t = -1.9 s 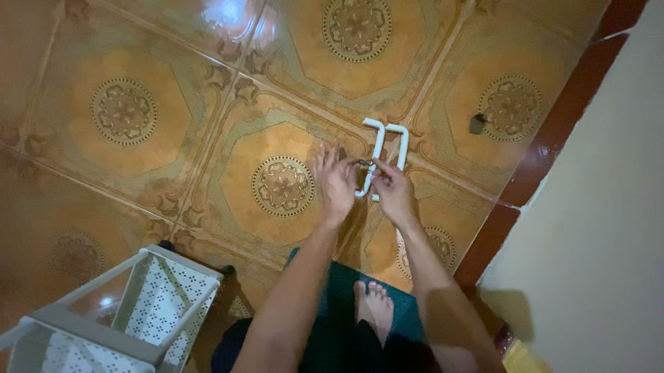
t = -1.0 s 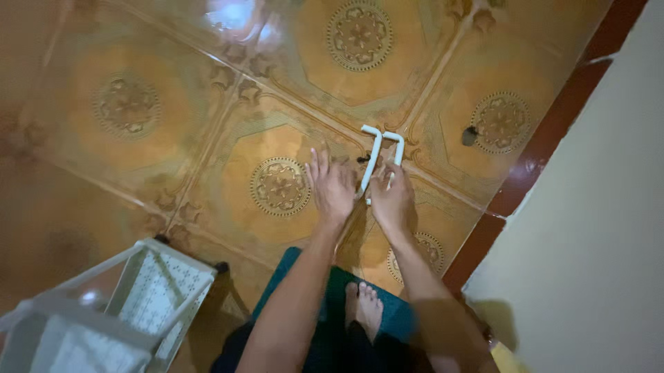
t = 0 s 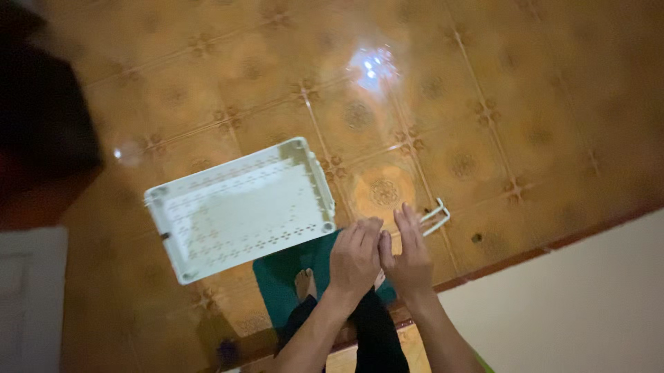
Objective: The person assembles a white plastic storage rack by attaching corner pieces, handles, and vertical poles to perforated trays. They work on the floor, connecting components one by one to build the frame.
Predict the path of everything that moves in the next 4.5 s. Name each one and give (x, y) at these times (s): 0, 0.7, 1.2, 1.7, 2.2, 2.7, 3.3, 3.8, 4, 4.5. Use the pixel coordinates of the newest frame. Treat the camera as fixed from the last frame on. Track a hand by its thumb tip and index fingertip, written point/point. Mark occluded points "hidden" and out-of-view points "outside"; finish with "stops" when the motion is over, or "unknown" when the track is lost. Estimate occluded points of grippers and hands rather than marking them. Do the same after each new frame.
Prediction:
small dark clip: (165, 236) (165, 236) (166, 260) (164, 262) (166, 261) (159, 264) (159, 265) (156, 266) (162, 257) (217, 249)
left hand: (379, 237)/(379, 220) (111, 323)/(116, 315) (125, 278)/(138, 266) (123, 278)/(135, 267) (126, 277)/(138, 268) (109, 282)/(119, 268) (102, 283)/(110, 270) (99, 288)/(105, 277) (107, 283)/(120, 277) (156, 273)/(175, 268)
right hand: (385, 231)/(398, 211) (141, 301)/(146, 286) (128, 276)/(138, 270) (120, 273)/(130, 271) (122, 274)/(127, 273) (124, 280)/(127, 274) (130, 282)/(130, 271) (133, 282)/(124, 271) (129, 286)/(127, 272) (186, 267)/(186, 262)

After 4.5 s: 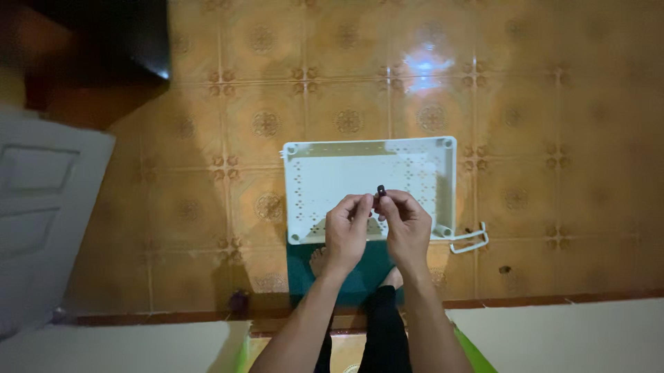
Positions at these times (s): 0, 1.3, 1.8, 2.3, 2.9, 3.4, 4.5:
small dark clip: (381, 192) (517, 269) (503, 252) (485, 241) (480, 234) (473, 236) (463, 249)
left hand: (371, 196)/(377, 197) (560, 272)/(557, 266) (539, 258)/(540, 253) (513, 244)/(515, 241) (502, 240)/(508, 234) (506, 240)/(509, 229) (528, 265)/(531, 246)
right hand: (386, 198)/(381, 194) (551, 281)/(550, 279) (533, 263)/(532, 258) (518, 249)/(518, 245) (513, 246)/(516, 238) (513, 248)/(519, 240) (538, 268)/(556, 255)

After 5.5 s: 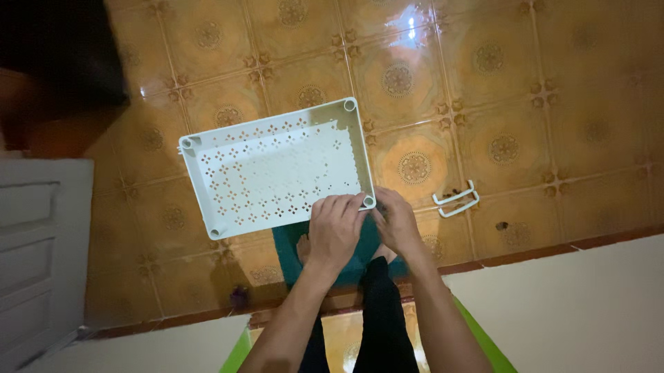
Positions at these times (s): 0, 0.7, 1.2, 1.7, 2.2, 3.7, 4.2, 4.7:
white perforated tray: (277, 168) (278, 168) (280, 170) (278, 173) (267, 179) (274, 153) stops
white tiered storage rack: (282, 174) (282, 174) (282, 174) (282, 174) (275, 182) (275, 160) stops
left hand: (367, 211)/(363, 193) (365, 210)/(364, 193) (369, 207)/(366, 191) (364, 211)/(365, 194) (337, 232)/(343, 220) (340, 235)/(324, 204) (344, 226)/(341, 215) (347, 228)/(342, 215)
right hand: (370, 209)/(366, 190) (368, 206)/(368, 187) (367, 202)/(371, 189) (368, 208)/(371, 189) (377, 173)/(376, 155) (351, 223)/(350, 206) (356, 224)/(347, 209) (350, 220)/(348, 209)

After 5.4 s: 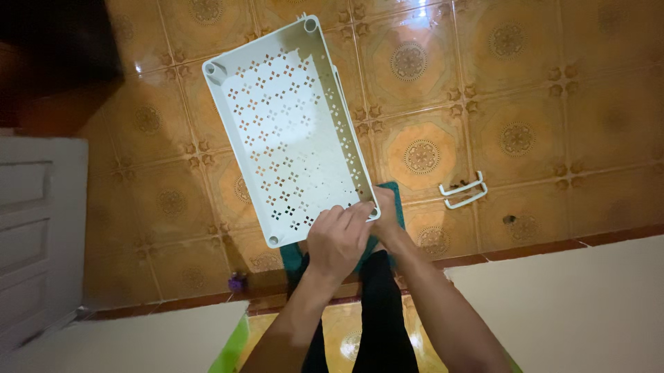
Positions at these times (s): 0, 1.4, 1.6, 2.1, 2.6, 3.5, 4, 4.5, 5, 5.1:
white perforated tray: (293, 133) (321, 137) (331, 145) (330, 139) (318, 139) (317, 135) (318, 136) (315, 140) stops
white tiered storage rack: (295, 140) (317, 143) (327, 151) (327, 146) stops
left hand: (371, 219)/(369, 205) (315, 254)/(331, 242) (292, 252)/(307, 242) (247, 189)/(254, 177) (411, 201)/(410, 169) (407, 186)/(417, 172) (407, 189)/(417, 173) (411, 192)/(416, 172) (407, 192)/(417, 175) (402, 194)/(418, 173)
right hand: (349, 205)/(357, 202) (387, 144)/(405, 113) (391, 151)/(441, 120) (363, 184)/(416, 166) (375, 194)/(397, 173) (402, 189)/(402, 177) (402, 186)/(406, 174) (398, 184)/(404, 176) (402, 188)/(410, 172) (405, 195)/(418, 171)

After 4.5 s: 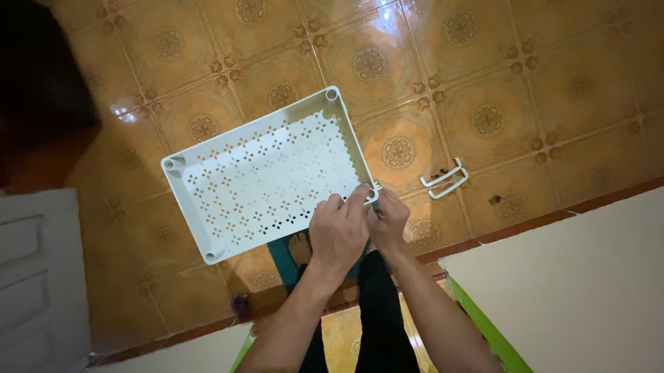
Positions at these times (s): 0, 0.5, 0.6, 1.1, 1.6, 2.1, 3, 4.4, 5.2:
white perforated tray: (270, 174) (273, 175) (270, 176) (264, 168) (259, 153) (258, 167) (264, 138) (275, 148) (283, 130)
white tiered storage rack: (276, 176) (279, 177) (276, 178) (274, 170) (272, 153) (273, 163) (284, 133) (297, 116) (297, 116)
left hand: (369, 204)/(368, 186) (364, 206)/(368, 188) (360, 208)/(369, 186) (330, 240)/(346, 228) (301, 253)/(304, 243) (359, 224)/(340, 197) (342, 216)/(335, 197) (256, 193)/(215, 179) (242, 175)/(238, 155)
right hand: (364, 196)/(367, 188) (368, 200)/(371, 183) (371, 206)/(378, 181) (364, 166)/(371, 144) (366, 177)/(363, 163) (355, 202)/(355, 189) (349, 204)/(344, 191) (343, 171)/(361, 129) (349, 154)/(351, 125)

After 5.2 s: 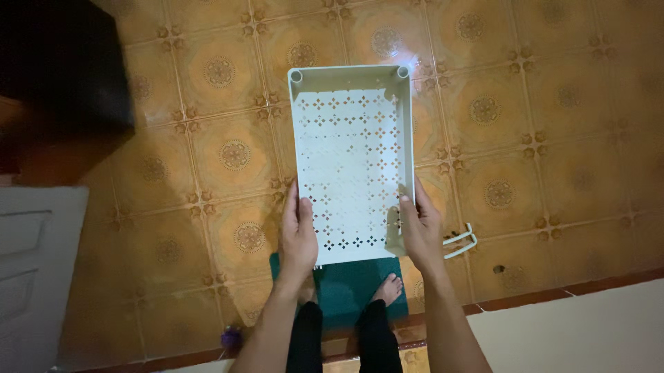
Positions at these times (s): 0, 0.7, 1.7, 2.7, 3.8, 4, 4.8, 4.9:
white perforated tray: (353, 166) (443, 187) (516, 228) (473, 195) (471, 189) (473, 198) stops
left hand: (305, 199)/(300, 180) (396, 223)/(381, 185) (494, 244)/(498, 206) (461, 198)/(465, 179) (455, 200)/(461, 176) (463, 206)/(469, 182) (431, 249)/(429, 240) (418, 253)/(411, 242)
right hand: (404, 199)/(407, 174) (471, 244)/(482, 232) (530, 278)/(540, 267) (478, 236)/(487, 222) (482, 227)/(493, 219) (495, 225)/(507, 217) (441, 224)/(438, 200) (426, 219)/(421, 194)

